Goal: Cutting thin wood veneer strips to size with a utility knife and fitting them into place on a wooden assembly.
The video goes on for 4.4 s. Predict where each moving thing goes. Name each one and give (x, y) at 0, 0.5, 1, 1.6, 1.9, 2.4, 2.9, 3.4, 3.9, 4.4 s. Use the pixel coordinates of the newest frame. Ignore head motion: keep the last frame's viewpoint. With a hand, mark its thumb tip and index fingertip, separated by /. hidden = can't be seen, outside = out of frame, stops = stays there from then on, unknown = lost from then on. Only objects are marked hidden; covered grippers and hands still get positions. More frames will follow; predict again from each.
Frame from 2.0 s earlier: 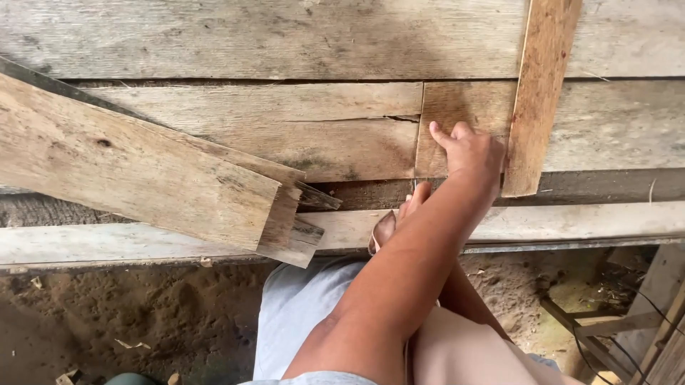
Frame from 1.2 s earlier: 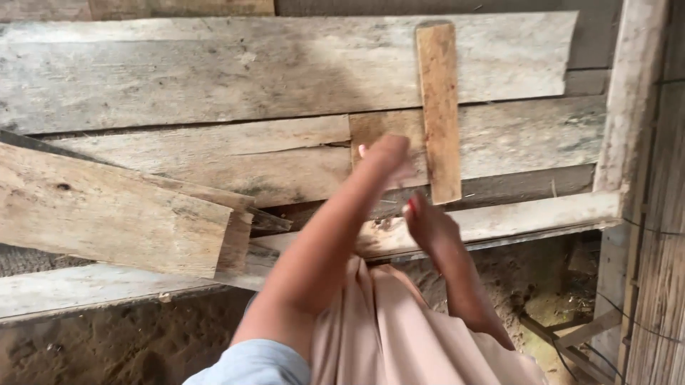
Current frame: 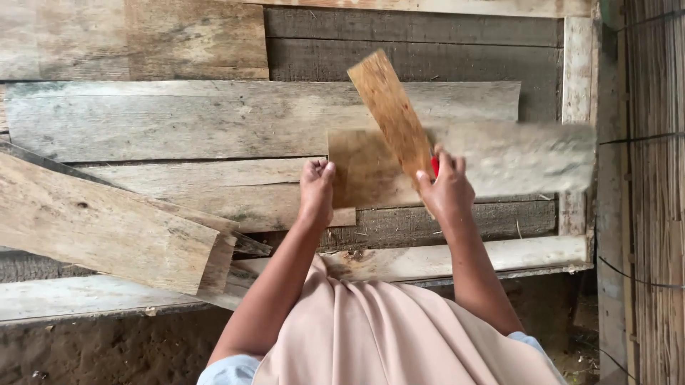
red utility knife: (436, 166) (396, 156) (404, 171) stops
narrow orange-brown wooden slat: (394, 126) (384, 84) stops
wide veneer strip with a brown end: (460, 161) (443, 104) stops
small veneer offcuts: (342, 217) (342, 217) (296, 182) (273, 177) (240, 176) (249, 176) (271, 171) (281, 150) (291, 141) (291, 141)
left hand: (332, 162)/(328, 161) (309, 148)/(309, 134) (313, 194)/(309, 169) (321, 198)/(320, 176) (322, 198)/(319, 176) (325, 200)/(319, 176) (323, 199)/(319, 176) (319, 199)/(316, 173) (318, 200)/(315, 178) (318, 198)/(314, 179)
right hand: (418, 177)/(435, 154) (391, 166)/(402, 158) (340, 197)/(344, 163) (337, 198)/(351, 174) (331, 198)/(344, 176) (331, 221)/(350, 191) (338, 205)/(352, 194) (357, 182)/(351, 172) (332, 187)/(330, 185) (330, 178)/(334, 178)

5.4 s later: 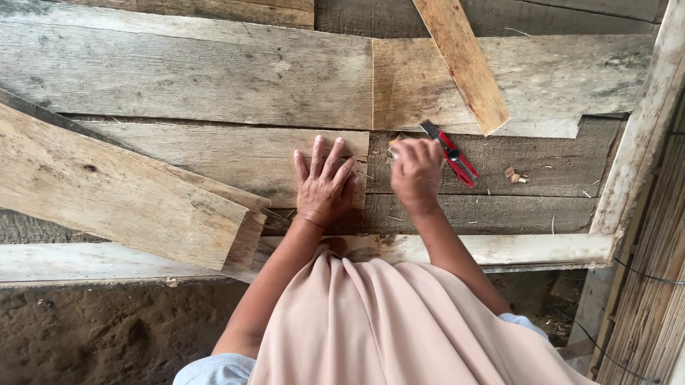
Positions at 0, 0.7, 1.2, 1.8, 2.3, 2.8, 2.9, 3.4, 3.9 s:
red utility knife: (452, 155) (452, 155) (452, 155) (452, 155) (452, 155) (452, 155) (456, 162) (473, 193) (468, 214)
narrow orange-brown wooden slat: (460, 57) (460, 57) (460, 57) (453, 31) (495, 13) (432, 54) (429, 54) (422, 46) (422, 46)
wide veneer strip with a brown end: (508, 80) (508, 80) (508, 80) (510, 80) (550, 102) (516, 162) (512, 165) (509, 158) (506, 161)
small veneer offcuts: (397, 150) (421, 173) (432, 189) (512, 102) (570, 112) (513, 157) (497, 167) (483, 158) (483, 158)
left hand: (354, 179)/(355, 159) (353, 180)/(355, 156) (358, 169)/(365, 136) (386, 107)/(367, 85) (387, 119)/(378, 112) (385, 166)/(378, 156) (388, 170)/(382, 155) (390, 158)/(383, 139) (384, 161)/(375, 142)
right hand: (393, 157)/(391, 148) (404, 171)/(410, 144) (408, 178)/(409, 159) (474, 112)/(485, 100) (499, 107)/(506, 95) (475, 157)/(481, 134) (466, 171)/(471, 146) (445, 218)/(440, 205) (438, 217)/(434, 211)

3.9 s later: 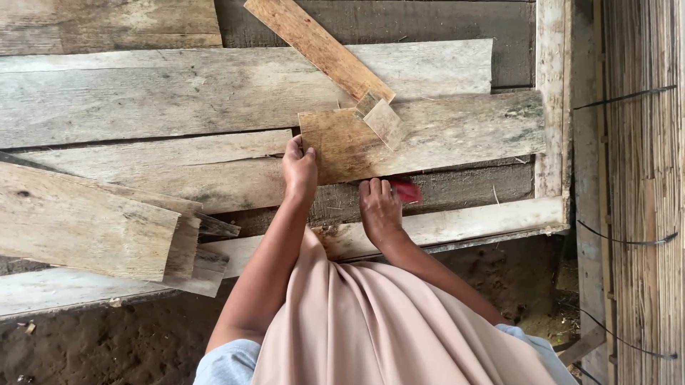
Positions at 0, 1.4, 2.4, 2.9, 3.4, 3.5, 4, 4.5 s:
red utility knife: (402, 191) hidden (340, 175) (336, 172) (337, 172) (337, 171) (429, 145) (433, 144)
wide veneer strip with a brown end: (424, 135) (422, 147) stops
left hand: (312, 154)/(303, 139) (303, 174)/(294, 152) (307, 164)/(293, 133) (302, 161)/(296, 135) (305, 161)/(298, 136) (309, 166)/(298, 135) stops
right hand: (371, 197)/(365, 191) (376, 147)/(388, 126) (340, 177)/(346, 174) (336, 175)/(340, 173) (341, 175)/(342, 173) (341, 174)/(343, 172) (427, 152)/(432, 150) (432, 152)/(435, 152)

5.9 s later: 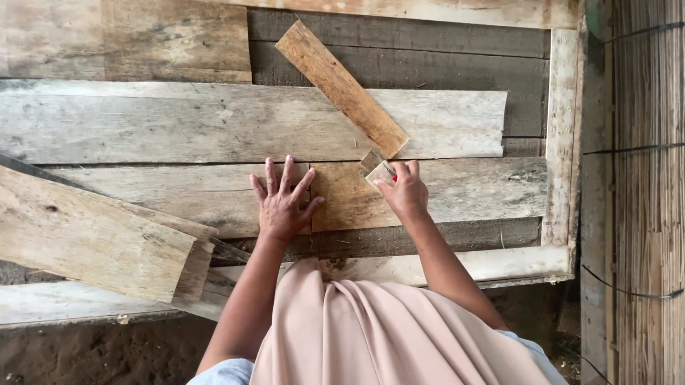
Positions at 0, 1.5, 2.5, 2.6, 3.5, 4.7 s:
red utility knife: (395, 178) (386, 181) (373, 177) (366, 186) (362, 167) (557, 238)
small veneer offcuts: (378, 171) (350, 176) (355, 184) (346, 190) (331, 207) (521, 216)
left hand: (322, 202)/(313, 172) (323, 203)/(313, 172) (354, 194)/(334, 166) (348, 190)/(342, 177) (318, 201)/(320, 197) (521, 202)/(511, 204)
right hand: (378, 185)/(392, 167) (368, 182)/(365, 178) (365, 202)/(363, 192) (358, 206)/(359, 198) (364, 178)/(364, 174) (528, 218)/(529, 214)

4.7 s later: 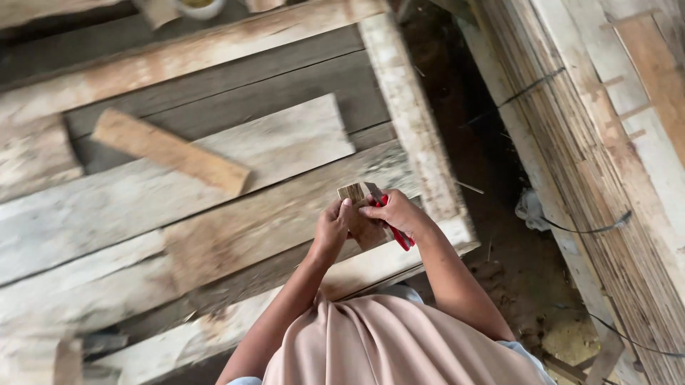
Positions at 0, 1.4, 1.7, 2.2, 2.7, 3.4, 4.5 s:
red utility knife: (394, 222) (375, 182) (301, 199) (239, 190) (301, 196) (363, 186) (360, 188)
narrow orange-brown wooden slat: (172, 152) (172, 152) (172, 152) (177, 155) (260, 134) (320, 125) (318, 124)
left hand: (351, 200)/(356, 202) (335, 185)/(335, 180) (254, 219)/(246, 205) (216, 247)/(206, 229) (268, 174)/(255, 159) (329, 142)/(319, 118) (332, 145)/(321, 120)
right hand: (357, 213)/(361, 208) (355, 174)/(356, 166) (291, 207)/(296, 195) (223, 203)/(221, 178) (295, 209)/(301, 179) (345, 190)/(356, 170) (341, 187)/(353, 165)

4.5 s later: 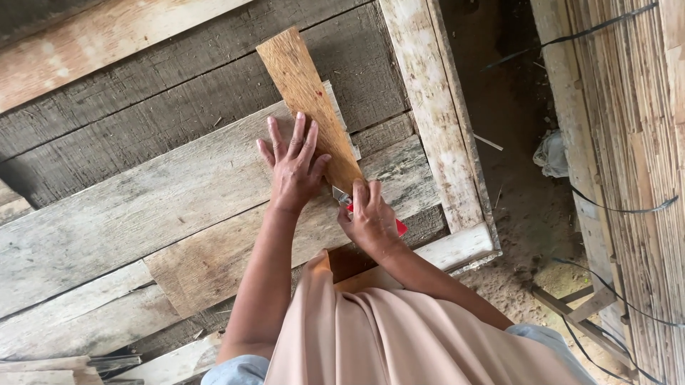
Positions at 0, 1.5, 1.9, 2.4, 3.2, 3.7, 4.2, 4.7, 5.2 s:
red utility knife: (366, 212) (362, 125) (359, 128) (359, 128) (385, 144) (355, 117) (360, 115) (403, 124) (353, 109)
right hand: (343, 209)/(358, 182) (352, 136)/(349, 113) (351, 135)/(346, 114) (352, 136)/(346, 115) (366, 131)/(364, 125) (342, 128)/(342, 105) (342, 122)/(343, 102) (389, 98)/(391, 95) (347, 112)/(352, 109)

